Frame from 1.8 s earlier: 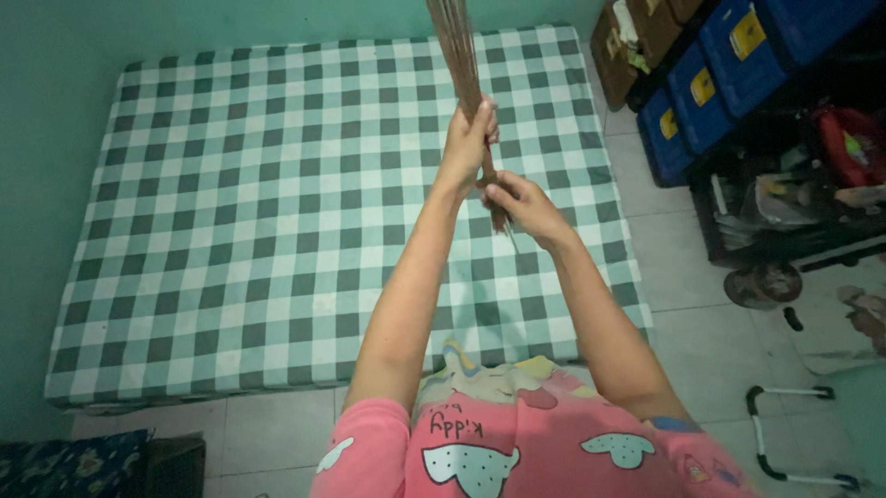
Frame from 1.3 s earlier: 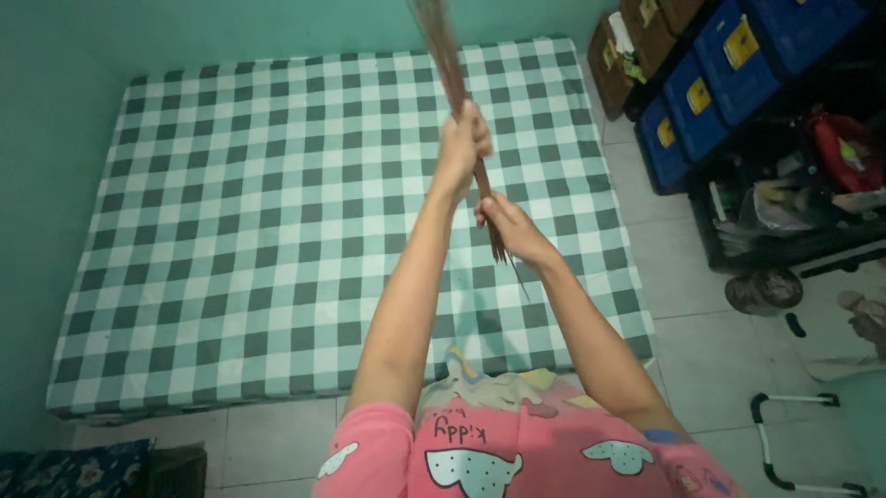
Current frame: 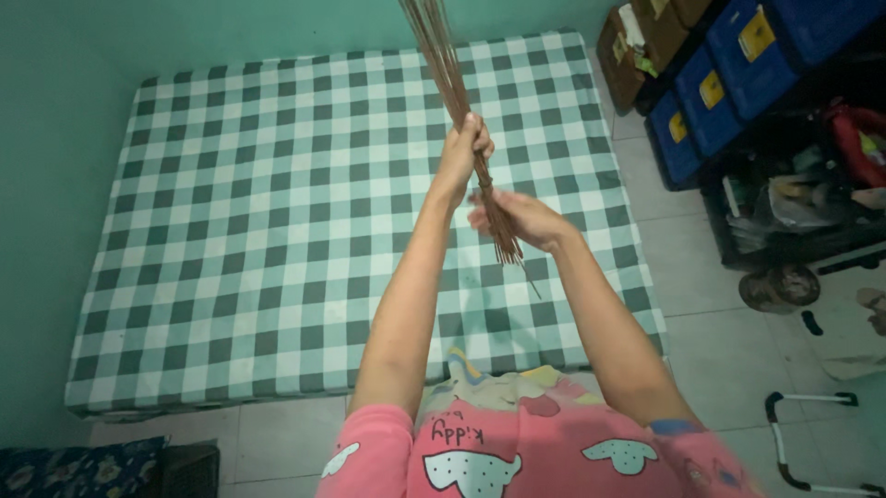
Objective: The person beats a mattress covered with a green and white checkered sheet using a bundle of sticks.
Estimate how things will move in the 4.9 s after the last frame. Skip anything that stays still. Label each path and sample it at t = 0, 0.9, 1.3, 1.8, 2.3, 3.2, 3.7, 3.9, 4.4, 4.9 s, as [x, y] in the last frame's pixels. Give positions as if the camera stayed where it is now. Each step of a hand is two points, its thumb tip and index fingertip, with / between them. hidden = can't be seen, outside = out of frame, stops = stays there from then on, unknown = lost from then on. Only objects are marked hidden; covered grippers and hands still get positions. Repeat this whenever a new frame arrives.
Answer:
bundle of thin brown sticks: [460, 108] [495, 105] [532, 99] [553, 102] [553, 102] [501, 113] [489, 115] [494, 114] [500, 115] [468, 124]
left hand: [470, 110]/[478, 135] [464, 141]/[486, 136] [464, 228]/[506, 230] [453, 203]/[492, 192] [496, 192]/[536, 204] [507, 204]/[506, 205] [500, 200]/[502, 200] [502, 201]/[505, 200] [514, 209]/[505, 183] [500, 210]/[506, 215]
right hand: [499, 184]/[477, 194] [489, 156]/[481, 161] [523, 121]/[507, 136] [520, 144]/[511, 146] [545, 129]/[526, 122] [512, 214]/[518, 210] [513, 226]/[517, 226] [514, 232]/[516, 231] [549, 227]/[513, 219] [542, 223]/[511, 215]

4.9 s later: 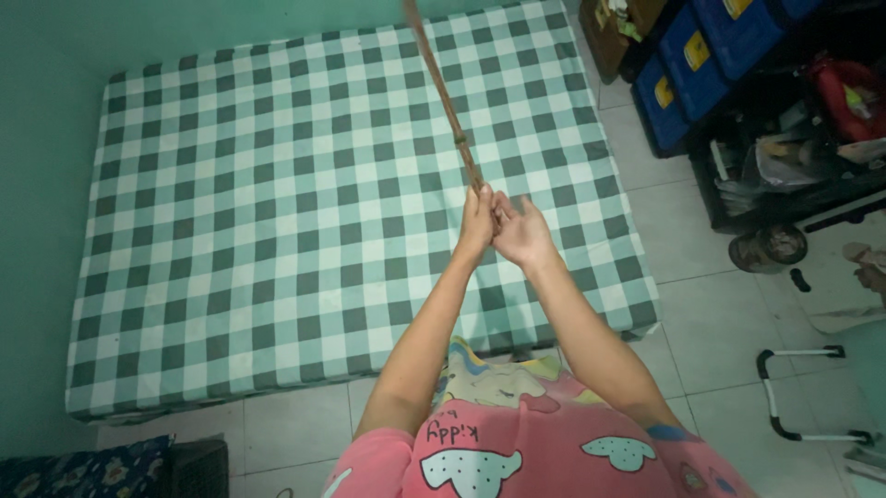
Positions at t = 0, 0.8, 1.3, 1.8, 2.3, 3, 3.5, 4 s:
bundle of thin brown sticks: [446, 100] [465, 135] [450, 146] [507, 166] [413, 248] [369, 263] [354, 266] [383, 259]
left hand: [485, 187]/[492, 193] [483, 218]/[499, 224] [495, 228]/[503, 224] [475, 276]/[478, 273] [434, 286]/[435, 281] [392, 322]/[395, 316] [385, 324]/[387, 318] [391, 337]/[395, 332]
right hand: [528, 197]/[497, 192] [485, 238]/[477, 229] [499, 241]/[494, 249] [526, 211]/[526, 235] [466, 271]/[473, 286] [418, 283]/[421, 288] [419, 267]/[430, 277] [434, 280]/[441, 283]

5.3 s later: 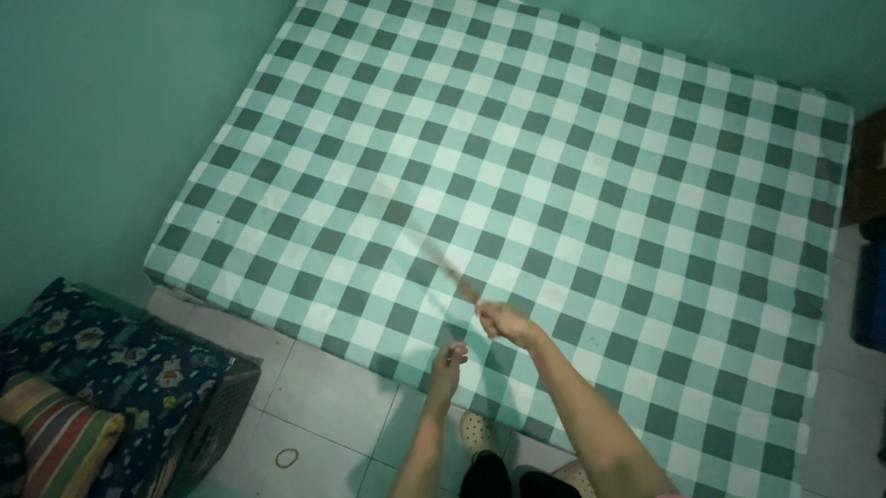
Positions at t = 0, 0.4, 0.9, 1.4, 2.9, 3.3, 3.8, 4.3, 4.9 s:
bundle of thin brown sticks: [433, 250] [481, 271] [578, 220] [661, 218] [704, 316] [643, 321] [620, 272] [679, 251] [718, 286]
left hand: [462, 342]/[466, 339] [458, 346]/[463, 344] [470, 331]/[476, 328] [494, 327]/[500, 324] [544, 342]/[548, 342] [550, 348]/[554, 349] [559, 357]/[562, 359] [560, 351]/[563, 352] [577, 351]/[578, 352]
right hand: [476, 308]/[479, 324] [492, 304]/[490, 317] [553, 276]/[538, 284] [592, 285]/[578, 291] [637, 347]/[625, 347] [619, 344]/[605, 349] [608, 335]/[593, 342] [640, 338]/[624, 341] [674, 367]/[661, 370]

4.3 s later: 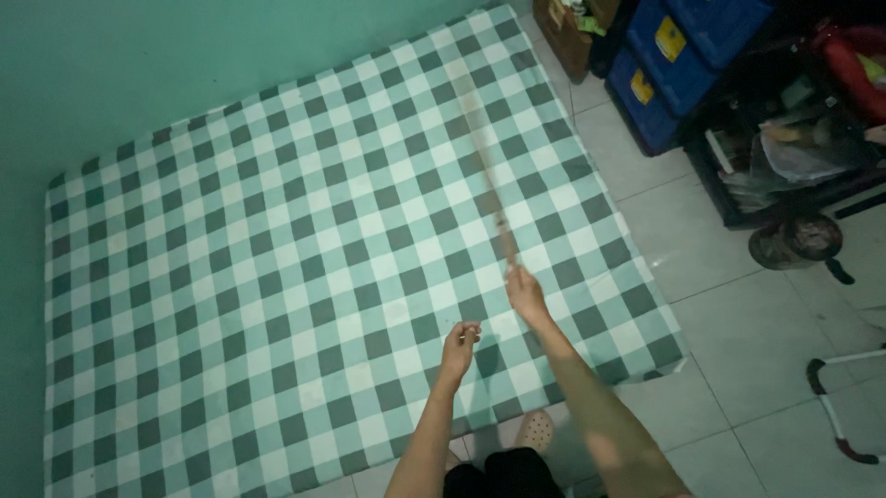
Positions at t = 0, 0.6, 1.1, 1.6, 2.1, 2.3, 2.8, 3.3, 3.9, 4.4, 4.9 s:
bundle of thin brown sticks: [489, 183] [534, 185] [594, 197] [656, 183] [577, 227] [543, 194] [609, 193] [587, 262] [567, 235] [486, 264] [372, 253]
left hand: [473, 327]/[478, 324] [483, 317]/[487, 316] [486, 301]/[490, 297] [458, 295]/[463, 291] [425, 301]/[431, 295] [411, 304]/[417, 299] [386, 306]/[393, 299] [378, 310]/[387, 303] [384, 313]/[392, 307] [379, 319]/[388, 313] [360, 330]/[368, 324]
right hand: [517, 267]/[511, 277] [555, 268]/[552, 276] [573, 260]/[567, 267] [595, 245]/[582, 250] [554, 283]/[544, 290] [546, 261]/[543, 261] [559, 269]/[552, 277] [555, 312]/[545, 333] [531, 289]/[525, 303] [503, 303]/[501, 318] [432, 306]/[436, 320]

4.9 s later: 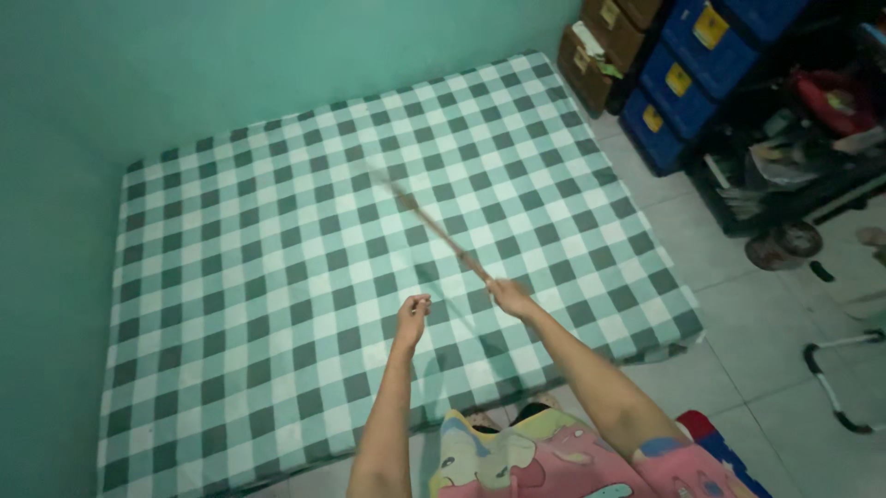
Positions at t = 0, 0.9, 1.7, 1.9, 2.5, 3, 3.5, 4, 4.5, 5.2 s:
bundle of thin brown sticks: [436, 230] [350, 207] [419, 157] [346, 284] [324, 322] [312, 264] [341, 208] [283, 226] [235, 273] [313, 217]
left hand: [425, 294]/[431, 290] [374, 318]/[378, 313] [378, 346]/[381, 339] [379, 358]/[380, 351] [348, 392]/[349, 383] [307, 415]/[309, 405] [269, 432]/[273, 422] [271, 444]/[275, 433] [277, 438]/[280, 429] [271, 453]/[274, 444]
right hand: [488, 279]/[489, 293] [413, 256]/[415, 273] [434, 223]/[434, 238] [408, 281]/[423, 292] [382, 308]/[399, 319] [347, 305]/[358, 323] [350, 279]/[352, 295] [318, 301]/[315, 312] [297, 331]/[301, 350] [316, 283]/[314, 297]

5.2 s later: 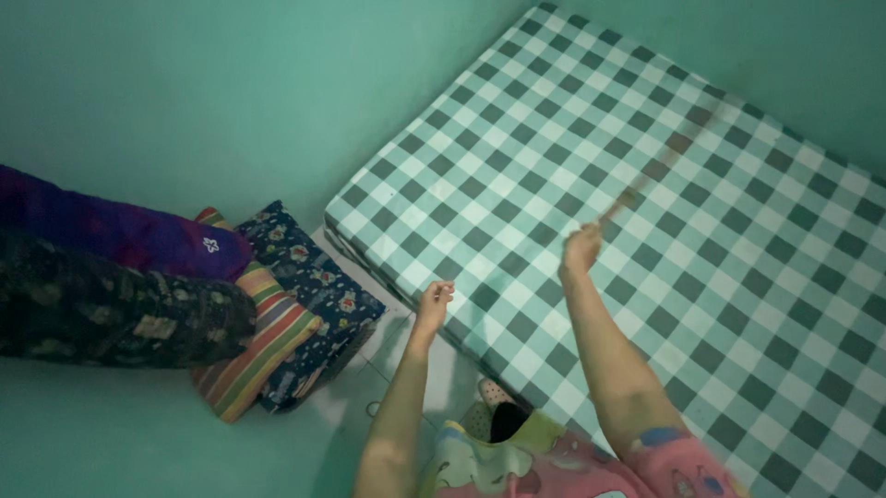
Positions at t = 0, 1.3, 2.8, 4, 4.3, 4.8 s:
bundle of thin brown sticks: [653, 170] [513, 113] [604, 124] [563, 88] [468, 108] [453, 134]
left hand: [449, 283]/[454, 279] [454, 241]/[458, 240] [413, 186]/[419, 186] [427, 178]/[432, 178] [428, 175]/[433, 175] [435, 176]/[439, 178]
right hand: [592, 217]/[578, 223] [533, 175]/[527, 189] [541, 165]/[529, 172] [514, 163]/[513, 167] [476, 179]/[465, 181] [465, 193]/[467, 198]

